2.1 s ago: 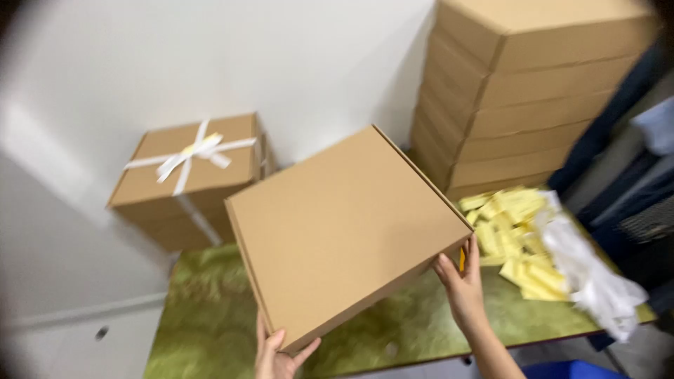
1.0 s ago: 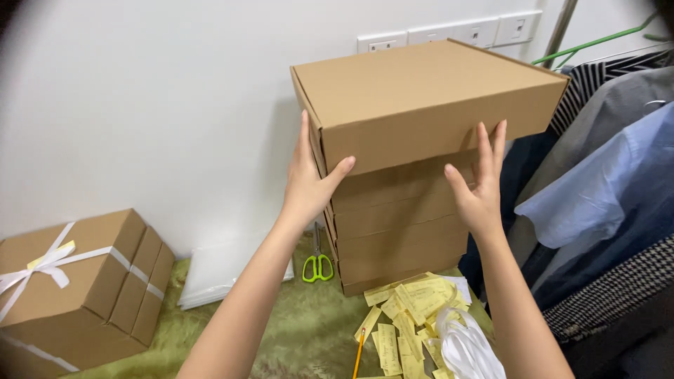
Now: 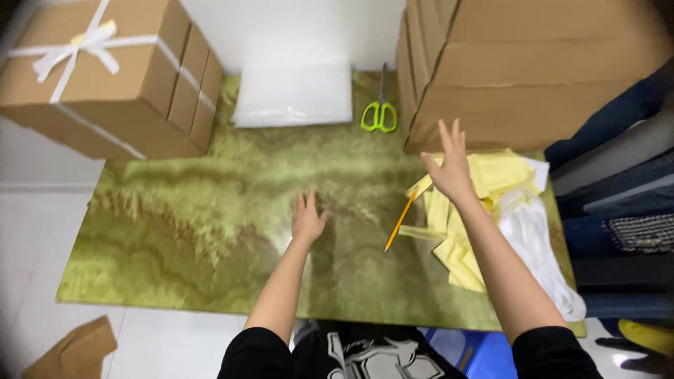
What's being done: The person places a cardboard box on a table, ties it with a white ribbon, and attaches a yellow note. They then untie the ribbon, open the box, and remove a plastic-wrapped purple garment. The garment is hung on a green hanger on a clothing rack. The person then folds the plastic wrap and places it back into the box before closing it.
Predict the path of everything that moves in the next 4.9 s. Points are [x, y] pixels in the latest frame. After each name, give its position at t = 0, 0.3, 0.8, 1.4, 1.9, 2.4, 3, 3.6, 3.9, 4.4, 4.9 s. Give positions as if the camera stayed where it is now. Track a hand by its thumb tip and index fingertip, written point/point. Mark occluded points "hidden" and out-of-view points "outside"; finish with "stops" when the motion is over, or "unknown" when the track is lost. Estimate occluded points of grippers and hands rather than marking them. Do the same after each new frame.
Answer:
brown cardboard gift box with ribbon: [86, 55] [86, 55] [86, 55] [86, 55] [90, 70] [127, 97] [212, 191] [208, 216] [197, 218] stops
yellow paper note: [93, 32] [93, 32] [93, 32] [93, 32] [93, 32] [93, 32] [93, 32] [93, 32] [93, 32] [242, 194] [242, 204]
left hand: [327, 214]/[311, 187] [278, 265]/[267, 245] [246, 265]/[241, 244] [176, 257]/[151, 235] [168, 252]/[143, 232] [171, 250]/[147, 229] [133, 254]/[137, 244] [144, 256]/[149, 247] [131, 254]/[146, 247] [159, 227]/[149, 214] [211, 218]/[203, 200]
right hand: [422, 157]/[441, 120] [317, 263]/[317, 240] [283, 246]/[287, 225] [180, 122]/[186, 127] [102, 75]/[161, 107] [191, 126]/[220, 135] [304, 205]/[302, 209] [289, 232]/[310, 216] [229, 182]/[240, 169] [234, 191]/[240, 185] [231, 201]/[239, 189]

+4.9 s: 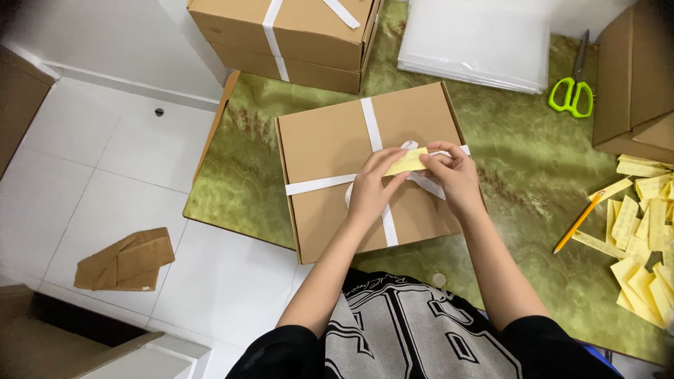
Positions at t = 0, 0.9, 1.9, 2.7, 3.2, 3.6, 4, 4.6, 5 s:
yellow paper note: [406, 161] [396, 171] [397, 173] [396, 182] [384, 186] [386, 185] [387, 188] [388, 193] [395, 184]
left hand: [409, 174]/[407, 152] [391, 181]/[388, 165] [402, 183]/[395, 171] [406, 187]/[402, 174] [383, 192]/[378, 180] [382, 184]/[380, 176] [379, 187]/[380, 179] [388, 187]/[387, 186] [395, 179]/[388, 156]
right hand: [422, 158]/[429, 146] [408, 170]/[409, 153] [414, 163]/[403, 173] [407, 172]/[406, 162] [411, 169]/[405, 166] [401, 179]/[402, 175] [399, 184]/[400, 178] [398, 190]/[400, 190] [404, 177]/[398, 173]

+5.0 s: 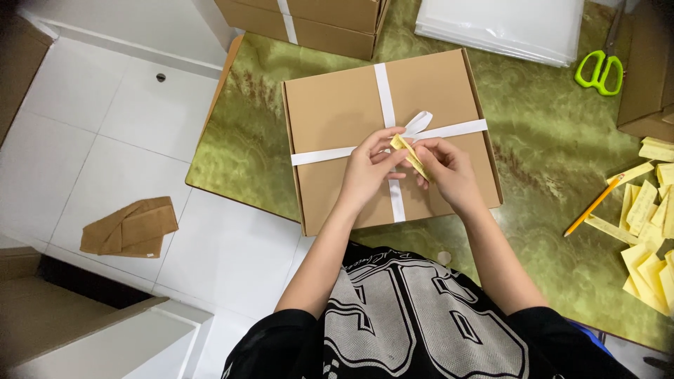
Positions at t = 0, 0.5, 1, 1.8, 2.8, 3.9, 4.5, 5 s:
yellow paper note: [409, 156] [406, 163] [400, 158] [401, 158] [405, 161] [408, 154] [414, 146] [422, 150]
left hand: [408, 151]/[403, 127] [397, 144]/[400, 142] [412, 146]/[406, 142] [408, 142]/[407, 139] [410, 142]/[409, 142] [381, 135]/[393, 130] [392, 144]/[376, 112] [408, 150]/[393, 127]
right hand: [418, 149]/[412, 145] [413, 152]/[407, 145] [408, 163]/[408, 149] [409, 158]/[409, 148] [411, 155]/[407, 152] [412, 154]/[415, 144] [409, 168]/[439, 110] [428, 157]/[433, 131]

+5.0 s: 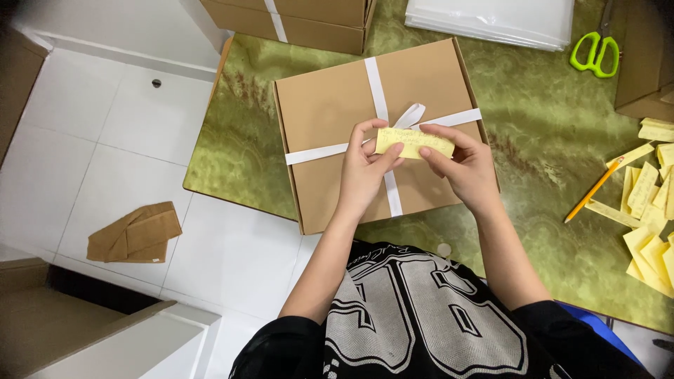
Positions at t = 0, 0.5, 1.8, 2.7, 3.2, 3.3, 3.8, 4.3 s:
yellow paper note: [414, 144] [416, 149] [417, 151] [413, 155] stops
left hand: [400, 145]/[385, 123] [410, 157]/[400, 130] [411, 157]/[403, 143] [406, 154]/[403, 139] [404, 153]/[402, 141] [406, 155]/[402, 142] [402, 149]/[400, 140] [403, 149]/[398, 140]
right hand: [420, 151]/[424, 124] [424, 155]/[427, 131] [423, 156]/[426, 127] [424, 157]/[428, 129] [429, 149]/[430, 135] [428, 149]/[428, 133] [425, 163]/[429, 129] [421, 165]/[427, 130]

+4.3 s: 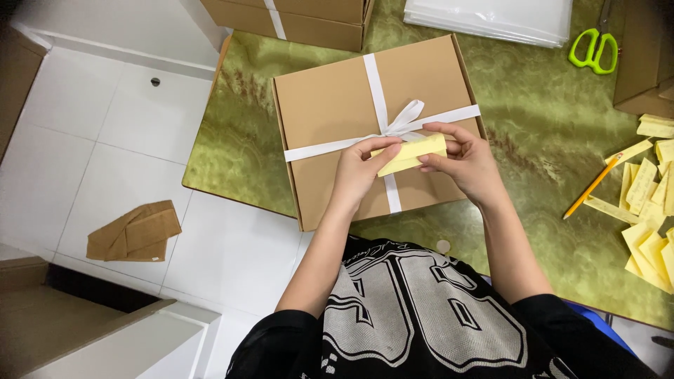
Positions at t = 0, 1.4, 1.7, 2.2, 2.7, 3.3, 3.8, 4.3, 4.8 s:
yellow paper note: [409, 154] [405, 150] [404, 153] [405, 154] [406, 153] [408, 167] [410, 152] [425, 144] [428, 147]
left hand: [401, 145]/[396, 136] [395, 143]/[390, 132] [396, 147]/[391, 134] [398, 151]/[393, 136] [402, 143]/[397, 139] [406, 157]/[406, 149] [391, 137]/[391, 139] [401, 145]/[411, 123] [411, 153]/[414, 129]
right hand: [420, 161]/[425, 126] [422, 152]/[429, 122] [419, 154]/[423, 127] [414, 149]/[416, 135] [417, 148]/[419, 134] [411, 160]/[411, 159] [437, 140]/[436, 139] [455, 132]/[458, 120] [438, 153]/[443, 128]

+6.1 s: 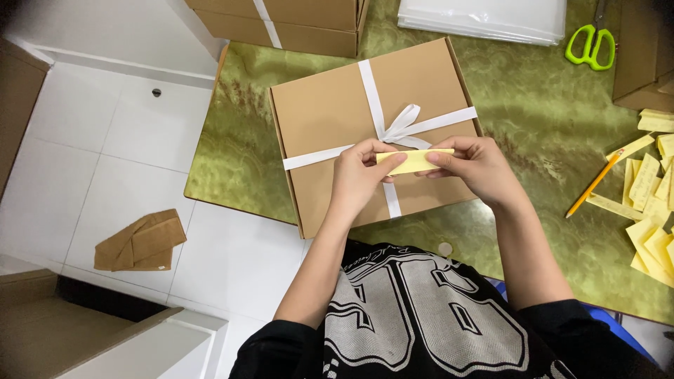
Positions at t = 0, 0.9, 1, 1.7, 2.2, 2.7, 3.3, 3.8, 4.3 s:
yellow paper note: [415, 161] [434, 182] [444, 180] [579, 237] [641, 271] [635, 270] stops
white ribbon with bow: [383, 139] [383, 139] [383, 139] [383, 139] [383, 139] [383, 139] [383, 139] [387, 145] [413, 139]
left hand: [403, 158]/[397, 152] [420, 169]/[418, 163] [432, 167]/[426, 161] [572, 214]/[562, 211] [630, 244]/[623, 246] [583, 243]/[580, 235] [404, 183]/[406, 184] [375, 196]/[358, 177] [297, 200]/[271, 199]
right hand: [424, 158]/[421, 155] [424, 175]/[426, 172] [442, 172]/[451, 171] [602, 247]/[604, 247] outside/[672, 286] [652, 275]/[669, 277] [485, 178]/[486, 187] [420, 178]/[424, 152] [525, 157]/[538, 135]

